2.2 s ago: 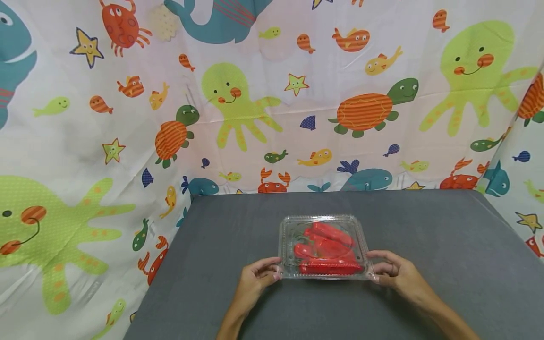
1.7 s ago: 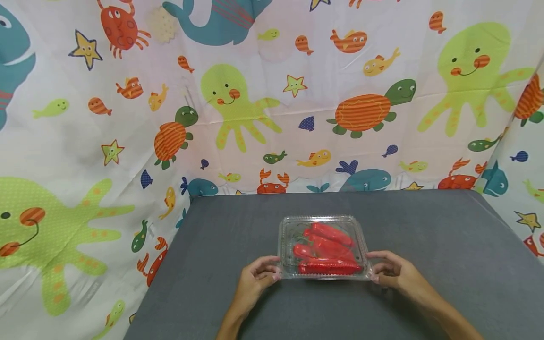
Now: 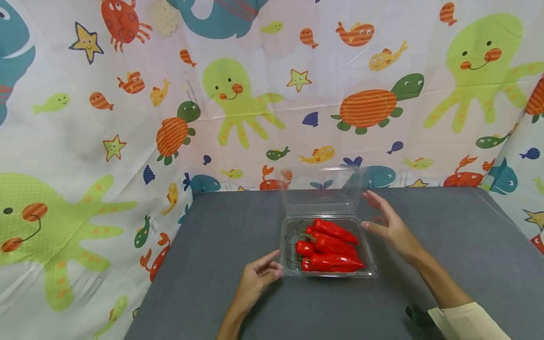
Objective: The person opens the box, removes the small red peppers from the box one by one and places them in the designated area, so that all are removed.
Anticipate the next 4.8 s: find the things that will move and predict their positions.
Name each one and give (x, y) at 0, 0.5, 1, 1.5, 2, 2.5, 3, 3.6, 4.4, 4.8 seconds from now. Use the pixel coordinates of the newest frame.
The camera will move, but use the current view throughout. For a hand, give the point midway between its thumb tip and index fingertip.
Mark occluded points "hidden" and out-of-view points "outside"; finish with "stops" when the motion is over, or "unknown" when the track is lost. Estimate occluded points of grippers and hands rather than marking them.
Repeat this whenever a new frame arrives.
left hand: (283, 260) (283, 260) (283, 260) (283, 259) (283, 259) (282, 254) (290, 240) (293, 244) stops
right hand: (364, 206) (360, 197) (362, 201) (361, 204) (362, 213) (359, 222) (352, 225) (338, 226) (331, 224) (330, 226)

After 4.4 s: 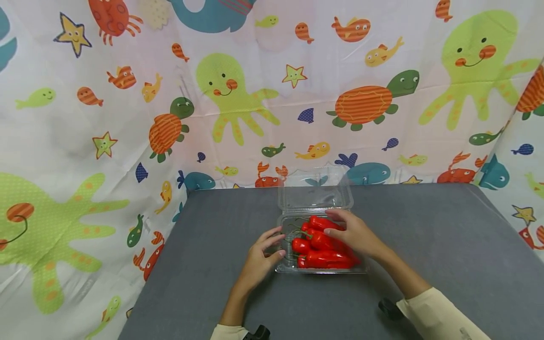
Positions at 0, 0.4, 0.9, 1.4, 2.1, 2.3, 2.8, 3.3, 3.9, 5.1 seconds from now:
small red pepper: (329, 226) (330, 225) (329, 225) (329, 226) (330, 221) (333, 217) (348, 210) (364, 207) (375, 209) (381, 220)
right hand: (327, 221) (326, 223) (325, 224) (326, 224) (330, 218) (334, 214) (351, 203) (368, 198) (380, 200) (386, 216)

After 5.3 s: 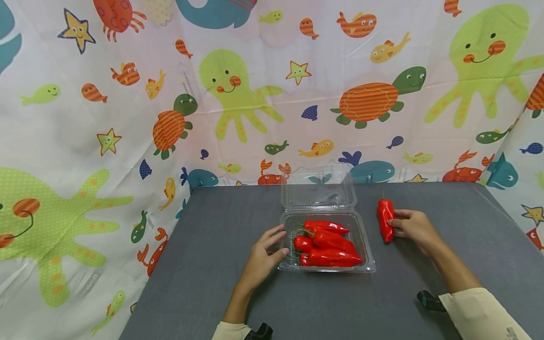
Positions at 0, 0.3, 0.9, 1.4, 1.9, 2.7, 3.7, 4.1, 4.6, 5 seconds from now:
right hand: (391, 216) (392, 217) (392, 214) (391, 209) (374, 211) (347, 235) (335, 248) (335, 250) stops

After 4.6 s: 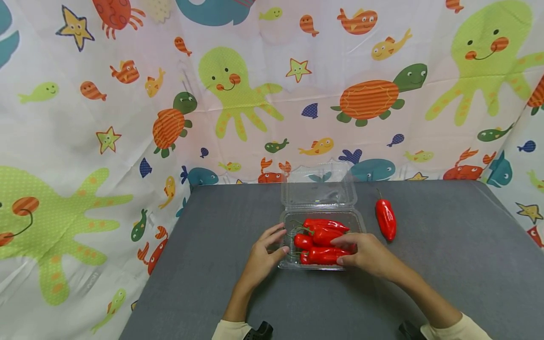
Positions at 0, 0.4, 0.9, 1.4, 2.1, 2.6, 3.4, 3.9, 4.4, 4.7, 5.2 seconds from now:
small red pepper: (332, 255) (332, 255) (334, 252) (338, 243) (360, 225) (381, 213) (402, 213) (408, 216) stops
right hand: (335, 251) (335, 252) (337, 247) (341, 240) (365, 219) (388, 209) (407, 211) (414, 213) stops

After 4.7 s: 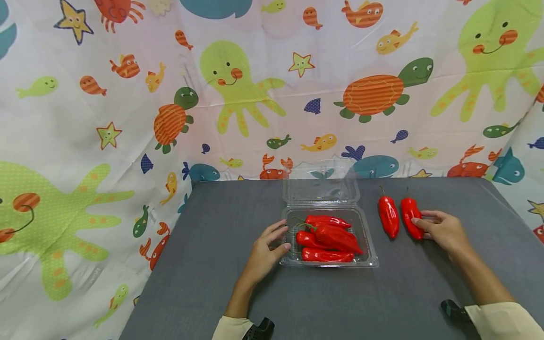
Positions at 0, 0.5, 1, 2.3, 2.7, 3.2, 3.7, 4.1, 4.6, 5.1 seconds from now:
right hand: (416, 215) (418, 215) (425, 212) (377, 209) (356, 220) (343, 230) (338, 235) (337, 239) stops

